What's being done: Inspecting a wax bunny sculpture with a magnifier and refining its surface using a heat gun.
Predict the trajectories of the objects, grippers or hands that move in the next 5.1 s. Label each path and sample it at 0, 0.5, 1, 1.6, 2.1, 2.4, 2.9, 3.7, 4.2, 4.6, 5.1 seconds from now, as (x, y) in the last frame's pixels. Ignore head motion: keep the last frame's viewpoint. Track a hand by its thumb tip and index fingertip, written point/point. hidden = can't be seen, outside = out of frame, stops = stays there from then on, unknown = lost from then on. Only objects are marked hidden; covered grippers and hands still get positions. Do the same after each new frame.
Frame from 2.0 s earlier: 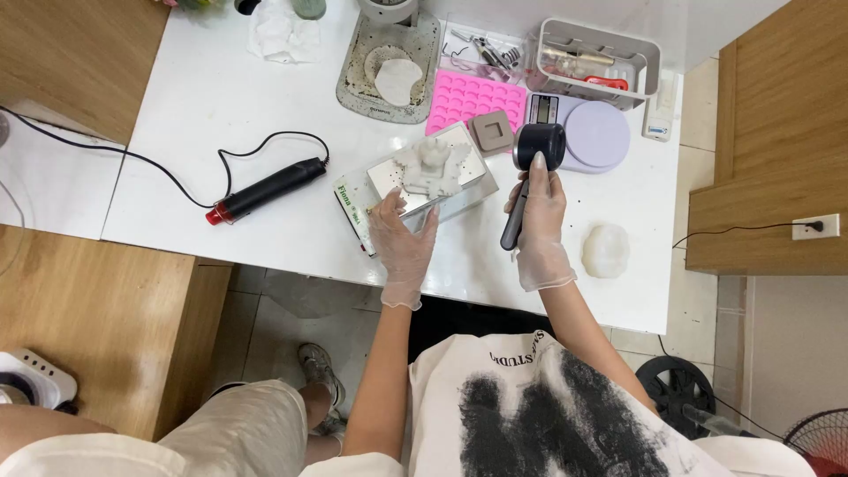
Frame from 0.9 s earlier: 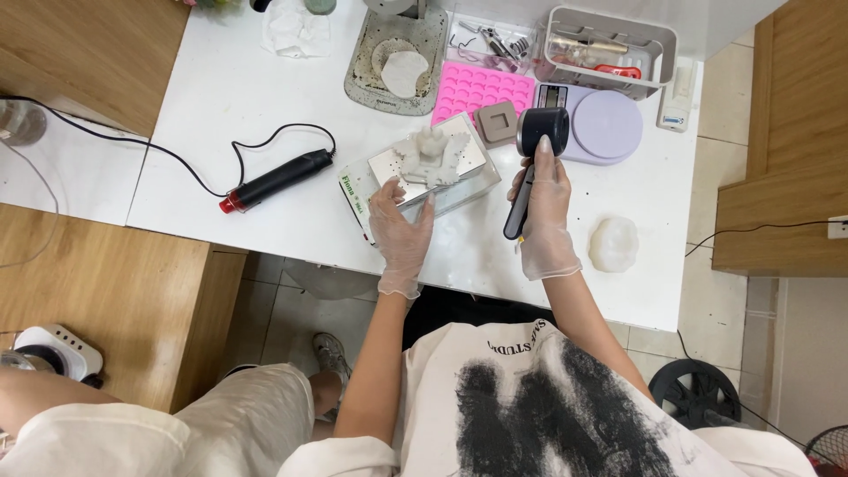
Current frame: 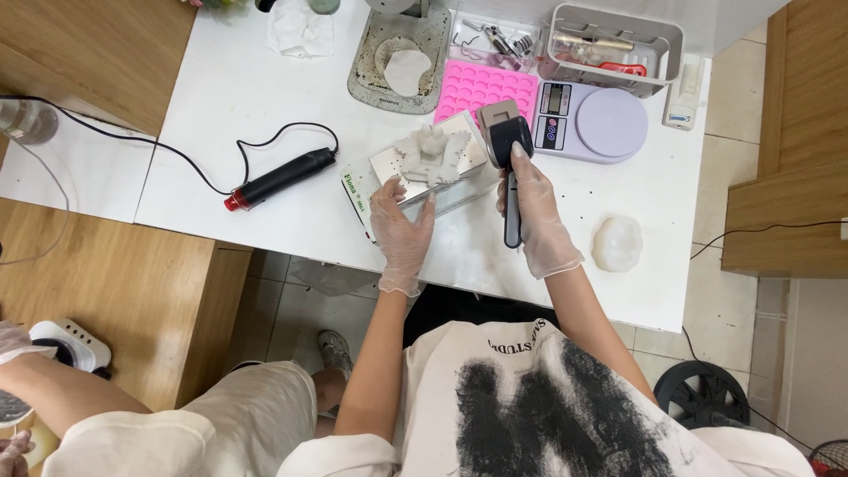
black handheld magnifier-like device with round head: (510, 166) (503, 171) (500, 171) (506, 184) (517, 166) (518, 184) (527, 172) (522, 170) stops
left hand: (432, 198)/(397, 179) (432, 201)/(397, 180) (434, 204)/(398, 183) (432, 179)/(386, 140) (428, 173)/(408, 104) (434, 194)/(420, 120) (440, 193)/(422, 119) (448, 183)/(434, 134) stops
right hand: (517, 146)/(502, 176) (509, 150)/(493, 182) (510, 149)/(490, 183) (523, 155)/(501, 192) (530, 144)/(505, 181) (528, 176)/(504, 194) (544, 164)/(502, 186) (536, 160)/(502, 180) (536, 157)/(500, 188) stops

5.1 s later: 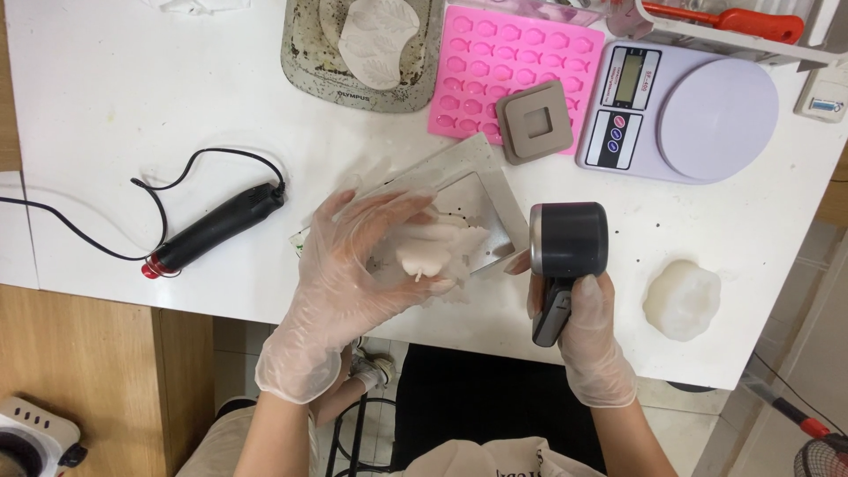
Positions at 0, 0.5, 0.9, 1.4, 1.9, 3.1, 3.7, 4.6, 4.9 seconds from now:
black handheld magnifier-like device with round head: (564, 258) (564, 260) (564, 260) (563, 260) (563, 259) (562, 257) (585, 270) (552, 260) (457, 265)
left hand: (444, 291)/(431, 201) (447, 290)/(433, 198) (446, 292)/(430, 203) (446, 291)/(430, 203) (447, 294)/(430, 204) (449, 296)/(432, 201) (428, 290)/(406, 198) (340, 263)/(306, 199) (305, 179)/(309, 134)
right hand: (594, 276)/(530, 254) (593, 277)/(527, 260) (591, 276)/(528, 264) (589, 278)/(527, 261) (590, 274)/(528, 254) (590, 279)/(526, 260) (618, 295)/(545, 258) (530, 295)/(556, 253) (464, 281)/(483, 263)

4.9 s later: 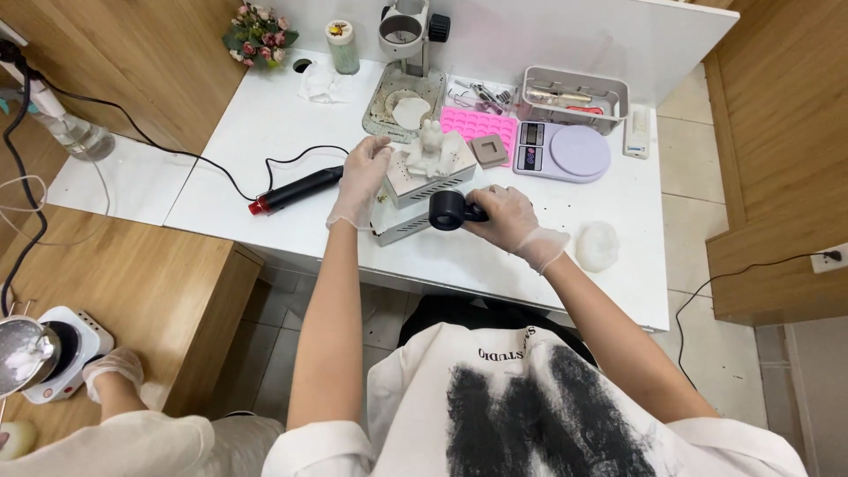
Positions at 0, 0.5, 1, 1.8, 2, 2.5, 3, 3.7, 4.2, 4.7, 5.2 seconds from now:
black handheld magnifier-like device with round head: (458, 211) (451, 211) (449, 200) (444, 218) (456, 207) (464, 224) (473, 228) (477, 230) (478, 233) (463, 205) (462, 183)
left hand: (386, 152)/(389, 142) (401, 143)/(402, 108) (369, 208)/(354, 185) (375, 198)/(360, 188) (372, 150)/(365, 157) (444, 150)/(422, 117) (422, 201)/(419, 128) (427, 192)/(432, 139) (427, 194)/(428, 142) (428, 193)/(426, 140) (432, 196)/(417, 134)
right hand: (463, 223)/(473, 209) (454, 225)/(464, 206) (452, 215)/(463, 195) (451, 229)/(452, 211) (461, 221)/(467, 204) (474, 235)/(476, 217) (484, 240)/(483, 221) (489, 242)/(488, 223) (488, 246)/(488, 227) (474, 217)/(473, 197) (465, 198)/(473, 180)

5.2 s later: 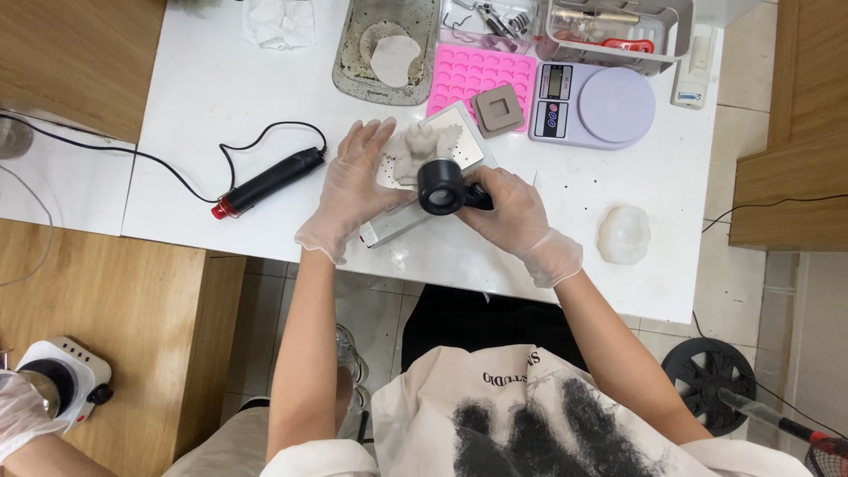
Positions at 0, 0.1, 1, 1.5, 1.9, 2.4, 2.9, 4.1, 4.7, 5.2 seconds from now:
black handheld magnifier-like device with round head: (453, 191) (455, 195) (474, 188) (502, 151) (468, 183) (473, 159) (473, 197) (465, 200) (455, 215) (451, 201)
left hand: (416, 206)/(391, 122) (414, 205)/(388, 125) (412, 213)/(382, 143) (423, 220)/(383, 154) (428, 222)/(384, 158) (419, 217)/(370, 163) (416, 221)/(369, 166) (412, 233)/(372, 179) stops
right hand: (458, 210)/(468, 186) (457, 217)/(470, 193) (463, 193)/(466, 186) (495, 144)/(486, 144) (456, 179)/(456, 178) (468, 155)/(464, 152) (463, 211)/(469, 200) (469, 218)/(480, 194) (469, 228)/(467, 206) (461, 216)/(464, 195)

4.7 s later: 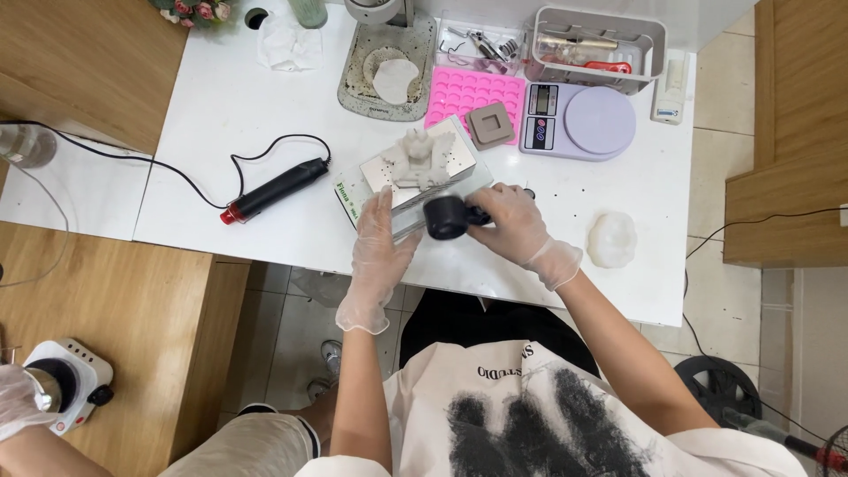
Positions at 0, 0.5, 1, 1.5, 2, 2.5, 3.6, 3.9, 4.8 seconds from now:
black handheld magnifier-like device with round head: (458, 216) (455, 202) (462, 198) (455, 213) (452, 218) (454, 207) (530, 178) (550, 172) (552, 190)
left hand: (417, 235)/(384, 186) (419, 236)/(382, 187) (418, 236)/(377, 187) (418, 235)/(377, 189) (416, 235)/(378, 191) (416, 237)/(378, 191) (432, 210)/(395, 155) (417, 190)/(385, 131) (401, 165)/(386, 104)
right hand: (471, 228)/(469, 207) (464, 217)/(466, 196) (469, 212)/(474, 195) (465, 224)/(464, 203) (462, 228)/(461, 208) (464, 219)/(465, 200) (531, 178)/(502, 164) (543, 175)/(522, 167) (540, 197)/(536, 188)

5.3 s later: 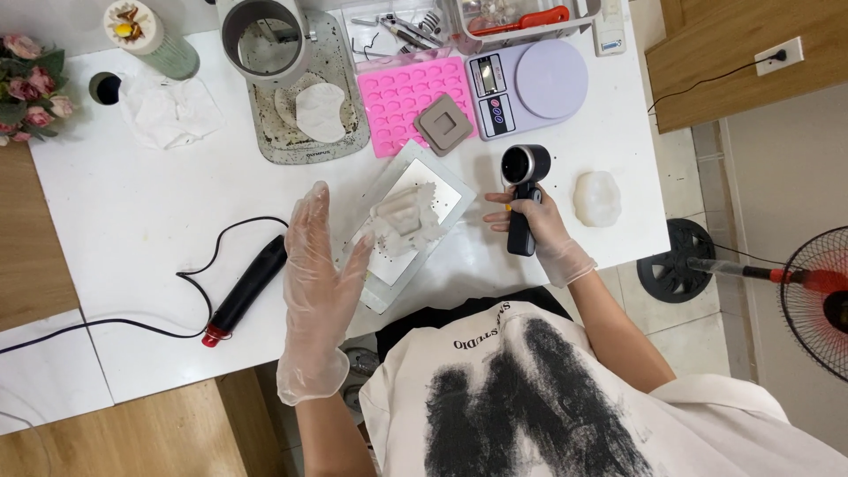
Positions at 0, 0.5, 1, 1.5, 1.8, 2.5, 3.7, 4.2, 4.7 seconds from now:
black handheld magnifier-like device with round head: (523, 191) (496, 164) (498, 163) (482, 154) stops
left hand: (370, 241)/(325, 187) (395, 248)/(350, 192) (416, 245)/(375, 187) (410, 237)/(388, 185) (408, 232)/(387, 184) (410, 227)/(392, 196) (412, 221)/(396, 197) stops
right hand: (515, 204)/(509, 193) (493, 180)/(506, 172) (493, 180)/(512, 170) (481, 202)/(494, 160) (413, 235)/(415, 172) (408, 231)/(408, 184) (419, 237)/(418, 189) stops

